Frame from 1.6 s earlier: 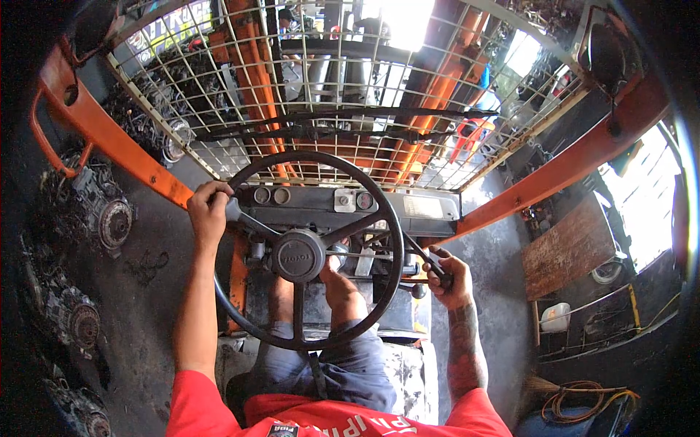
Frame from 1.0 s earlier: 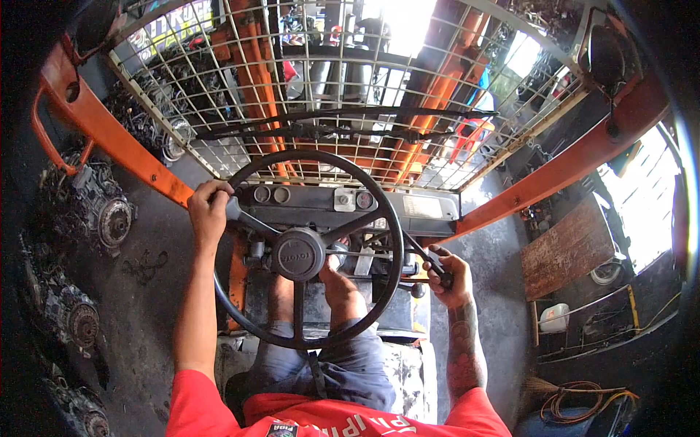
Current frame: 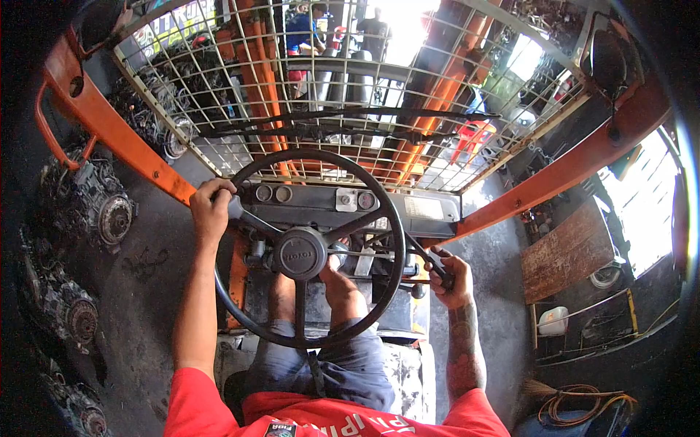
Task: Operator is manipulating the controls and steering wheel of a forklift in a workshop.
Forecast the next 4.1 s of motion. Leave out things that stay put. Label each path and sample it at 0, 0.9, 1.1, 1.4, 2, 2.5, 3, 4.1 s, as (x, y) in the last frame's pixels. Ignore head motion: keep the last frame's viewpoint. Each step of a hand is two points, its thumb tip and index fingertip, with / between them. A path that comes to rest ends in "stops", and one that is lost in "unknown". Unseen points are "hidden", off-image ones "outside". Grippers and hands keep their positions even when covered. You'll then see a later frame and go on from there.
black hydraulic lift lever: (428, 258) (427, 259) (426, 273) (414, 277) (413, 274) (413, 274) (413, 274) (419, 265)
left hand: (223, 193)/(229, 191) (221, 195)/(227, 194) (219, 202)/(225, 201) (195, 169)/(201, 166) outside/(175, 0) (171, 5)/(172, 5) (176, 0)/(172, 5) outside/(173, 0)
right hand: (444, 258)/(434, 248) (444, 261)/(435, 250) (438, 276)/(430, 262) (421, 298)/(420, 283) (410, 297)/(419, 278) (416, 292)/(420, 282) (421, 289)/(422, 282) (429, 287)/(430, 282)

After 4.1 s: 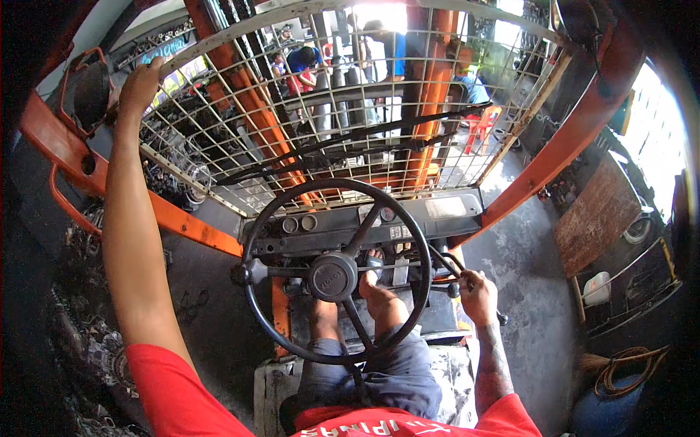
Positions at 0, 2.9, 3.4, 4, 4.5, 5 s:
black hydraulic lift lever: (448, 265) (450, 284) (450, 284) (450, 284) (448, 266) (444, 269)
right hand: (462, 285)/(463, 280) (446, 291)/(462, 277) (441, 289)/(450, 276) (441, 317)/(447, 305) (459, 283)/(463, 268) (438, 282)/(447, 272)

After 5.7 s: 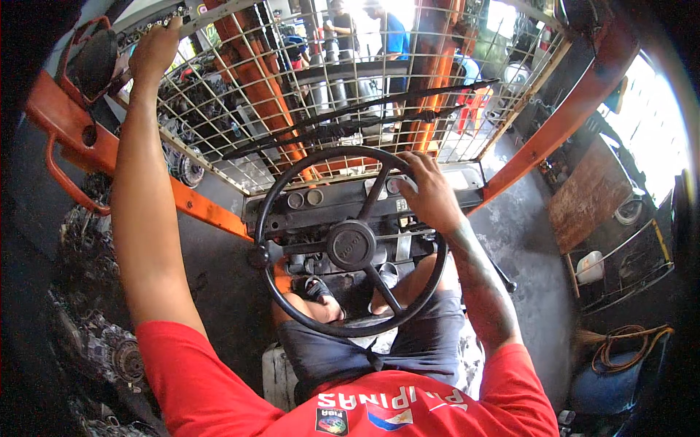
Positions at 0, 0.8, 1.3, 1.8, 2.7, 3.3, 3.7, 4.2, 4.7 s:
black steering wheel: (351, 243) (349, 244) (346, 245) (346, 244) (346, 245) (348, 244) (304, 234) (351, 232) (358, 247)
left hand: (174, 23)/(165, 34) (164, 36)/(160, 32) (160, 37)/(161, 30) (164, 25)/(160, 41) (163, 32)/(158, 36) (171, 34)/(165, 35) (126, 159)/(123, 157) (142, 170)/(139, 164) (190, 23)/(184, 23)
right hand: (403, 185)/(407, 159) (402, 190)/(409, 159) (401, 189)/(409, 160) (401, 190)/(409, 160) (400, 190)/(409, 162) (405, 191)/(413, 161) (422, 168)/(422, 149) (438, 167)/(445, 161) (413, 179)/(419, 159)

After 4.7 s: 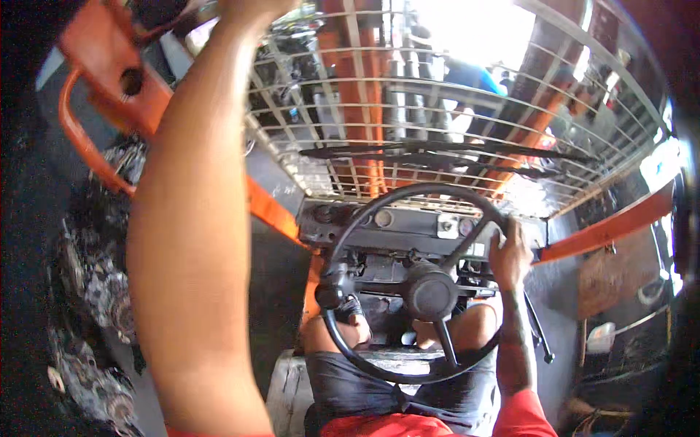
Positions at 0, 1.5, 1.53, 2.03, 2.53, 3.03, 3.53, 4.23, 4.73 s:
left hand: outside outside outside outside outside (380, 270)/(381, 257) (349, 264)/(340, 271) stops
right hand: (498, 232)/(509, 215) (430, 201)/(434, 187) (429, 202)/(434, 185) (429, 203)/(435, 185) (436, 199)/(440, 185) (432, 201)/(439, 180) (434, 201)/(442, 179) stops

